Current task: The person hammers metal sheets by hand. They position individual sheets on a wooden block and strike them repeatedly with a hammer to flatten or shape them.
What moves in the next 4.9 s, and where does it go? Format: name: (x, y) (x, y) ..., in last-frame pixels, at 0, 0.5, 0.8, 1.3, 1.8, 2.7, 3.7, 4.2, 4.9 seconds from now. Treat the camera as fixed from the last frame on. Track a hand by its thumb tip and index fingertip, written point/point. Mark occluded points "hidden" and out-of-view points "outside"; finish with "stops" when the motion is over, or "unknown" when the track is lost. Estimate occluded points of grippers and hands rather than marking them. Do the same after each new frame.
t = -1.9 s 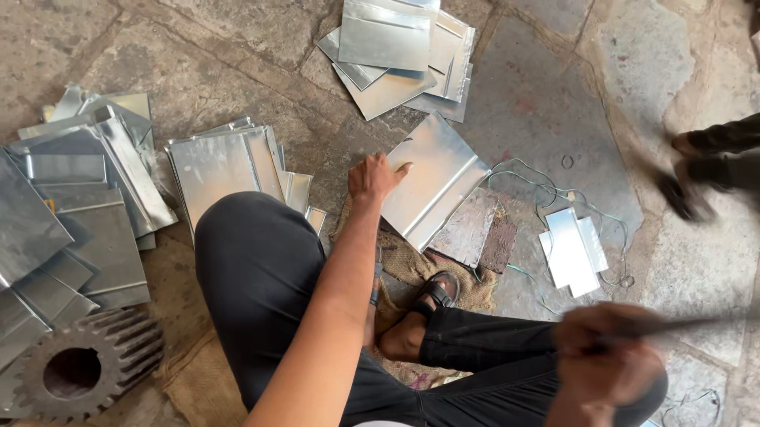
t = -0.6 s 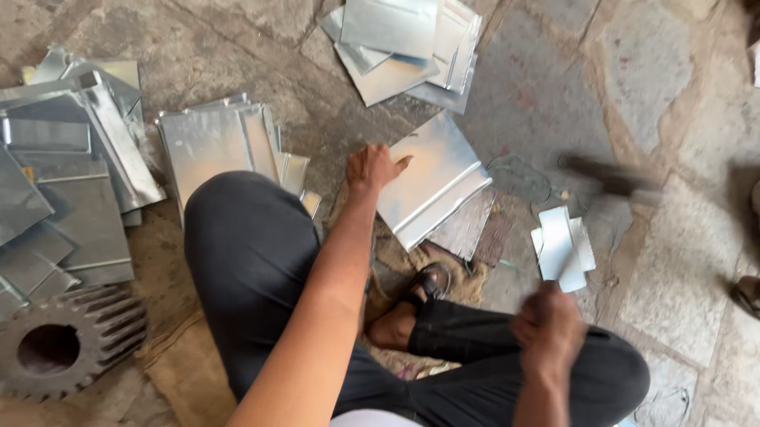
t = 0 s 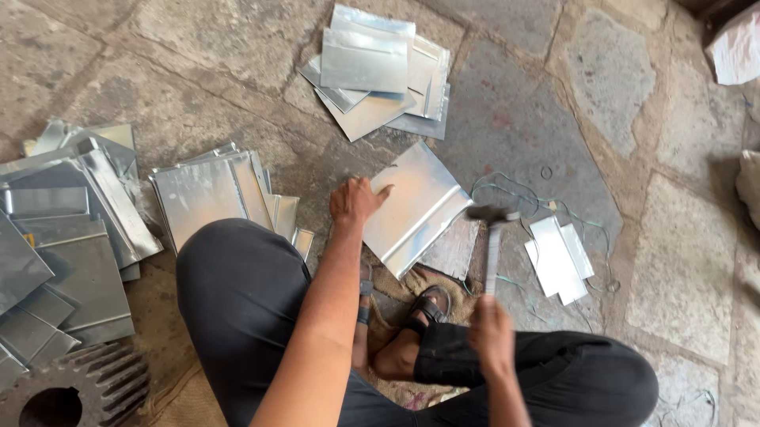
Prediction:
ball-peen hammer: (492, 254) (594, 309) (488, 237) (526, 266) (748, 345) (651, 296) (517, 238) (494, 263) (492, 246)
right hand: (489, 292)/(478, 309) (532, 282)/(526, 278) (499, 289)/(481, 303) (520, 290)/(505, 299) (712, 362)/(663, 323) (577, 294)/(558, 283) (507, 274)/(496, 287) (503, 278)/(490, 291) (489, 285)/(480, 296)

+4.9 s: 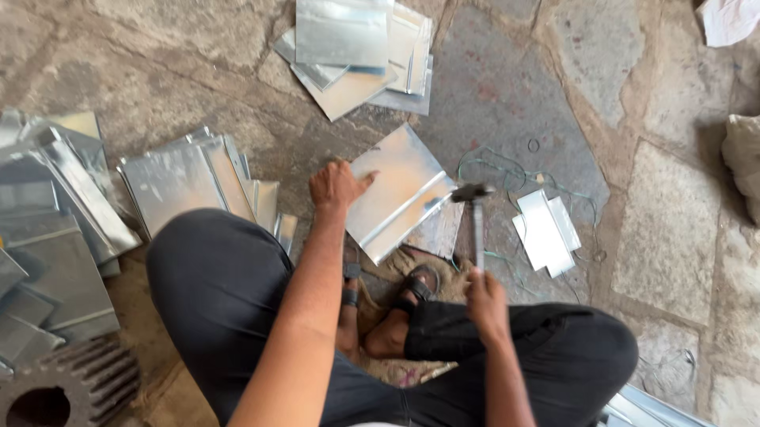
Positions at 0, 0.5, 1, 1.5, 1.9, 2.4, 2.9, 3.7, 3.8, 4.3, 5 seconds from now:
ball-peen hammer: (477, 231) (573, 256) (693, 285) (558, 219) (471, 255) (681, 323) (631, 230) (688, 347) (644, 333) (647, 264) (681, 328)
ridged galvanized metal sheet: (394, 192) (399, 189) (401, 193) (402, 189) (404, 187) (402, 186) (403, 181) (404, 183) (406, 185) (407, 179) (405, 173)
left hand: (380, 175)/(346, 183) (379, 176)/(347, 181) (381, 173)/(350, 181) (381, 171)/(351, 185) (382, 171)/(351, 182) (380, 167)/(352, 181) (379, 165)/(352, 180) (381, 163)/(354, 180) (380, 167)/(353, 184) (381, 160)/(356, 179) (376, 156)/(355, 177)
right hand: (475, 270)/(467, 281) (521, 275)/(503, 281) (592, 319)/(563, 302) (545, 285)/(521, 297) (467, 279)/(462, 300) (580, 324)/(555, 311) (582, 304)/(554, 304) (622, 356)/(594, 326) (552, 322)/(534, 309) (588, 329)/(558, 322) (623, 349)/(590, 328)

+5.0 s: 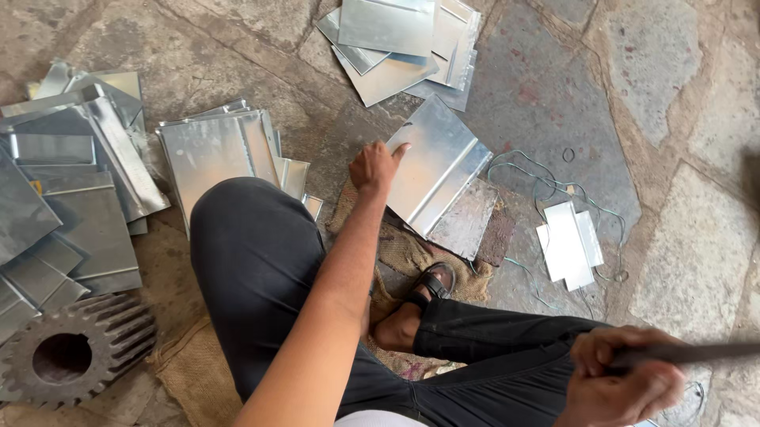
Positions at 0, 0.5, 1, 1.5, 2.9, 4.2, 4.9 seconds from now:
ball-peen hammer: (718, 353) (531, 243) (459, 265) (676, 395) (537, 297) (469, 250) (491, 224)
left hand: (405, 145)/(381, 165) (404, 147)/(381, 165) (406, 144)/(381, 162) (399, 142)/(377, 164) (393, 142)/(370, 163) (387, 145)/(365, 165) (388, 151)/(364, 161)
right hand: (654, 367)/(618, 342) (521, 299)/(504, 309) (466, 299)/(465, 306) (575, 345)/(553, 320) (505, 332)/(485, 335) (475, 285)/(470, 290) (484, 262)/(473, 274)

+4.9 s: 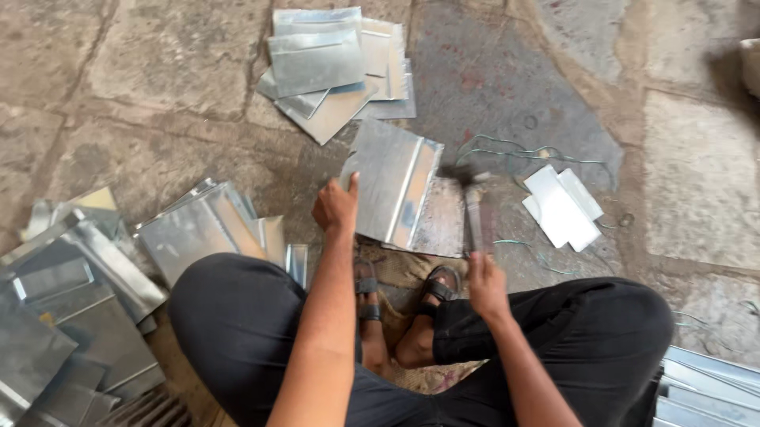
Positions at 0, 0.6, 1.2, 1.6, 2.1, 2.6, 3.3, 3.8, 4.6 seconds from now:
ball-peen hammer: (473, 216) (456, 225) (473, 231) (480, 233) (490, 248) (526, 227) (514, 214) (507, 236) (503, 252)
ridged galvanized metal sheet: (391, 183) (390, 186) (393, 187) (403, 190) (437, 205) (412, 213) (386, 206) (389, 187) (390, 184)
left hand: (356, 175)/(339, 190) (355, 183)/(339, 194) (368, 208)/(351, 204) (379, 190)/(367, 189) (424, 235)/(465, 215) (427, 248)/(418, 212) (415, 200)/(406, 179) (402, 190)/(424, 175) (408, 187)/(409, 161)
right hand: (475, 255)/(471, 268) (462, 261)/(462, 273) (463, 256)/(463, 269) (472, 255)/(467, 268) (511, 248)/(472, 260) (516, 246)/(494, 258) (489, 251)/(490, 258) (490, 254)/(491, 251) (484, 262)/(479, 269)

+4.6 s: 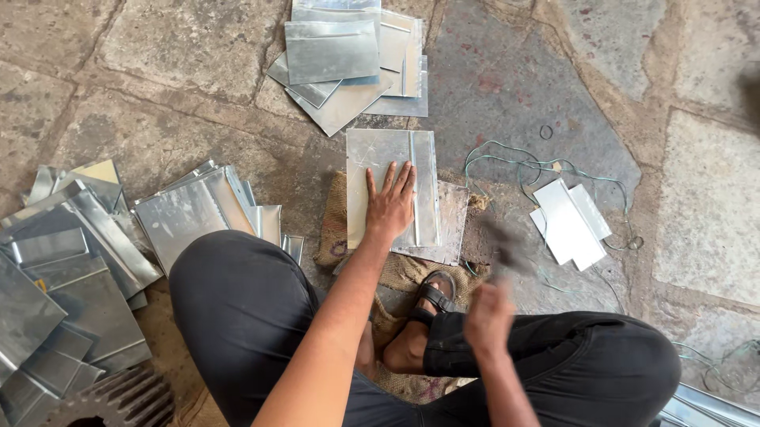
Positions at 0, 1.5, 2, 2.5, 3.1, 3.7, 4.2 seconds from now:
ball-peen hammer: (499, 270) (465, 260) (490, 234) (466, 234) (482, 247) (492, 220) (465, 236)
ridged galvanized metal sheet: (392, 190) (391, 188) (397, 186) (398, 198) (401, 198) (401, 200) (398, 221)
left hand: (410, 194)/(413, 167) (414, 191)/(414, 164) (417, 197)/(417, 171) (419, 208)/(422, 181) (421, 212)/(423, 185) (421, 218)/(420, 188) (421, 217)/(419, 192)
right hand: (478, 279)/(473, 285) (468, 272)/(465, 284) (476, 256)/(473, 271) (466, 245)/(463, 250) (479, 263)/(480, 266) (487, 243)/(482, 259) (466, 244)/(467, 259)

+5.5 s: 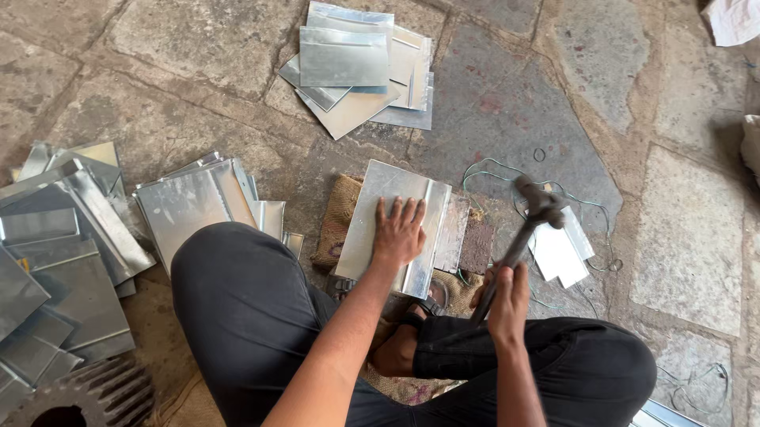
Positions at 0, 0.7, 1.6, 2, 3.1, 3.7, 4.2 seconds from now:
ball-peen hammer: (518, 247) (485, 238) (503, 221) (460, 226) (463, 223) (453, 240) (457, 246)
left hand: (423, 226)/(423, 197) (421, 229)/(419, 199) (425, 229)/(426, 199) (423, 226)/(422, 195) (417, 226)/(420, 196) (413, 224)/(417, 196) (390, 209)/(349, 192)
right hand: (504, 272)/(493, 274) (477, 251)/(473, 241) (492, 246)/(519, 221) (459, 244)/(466, 220) (462, 246)/(468, 225) (452, 264)/(459, 245) (448, 272)/(461, 244)

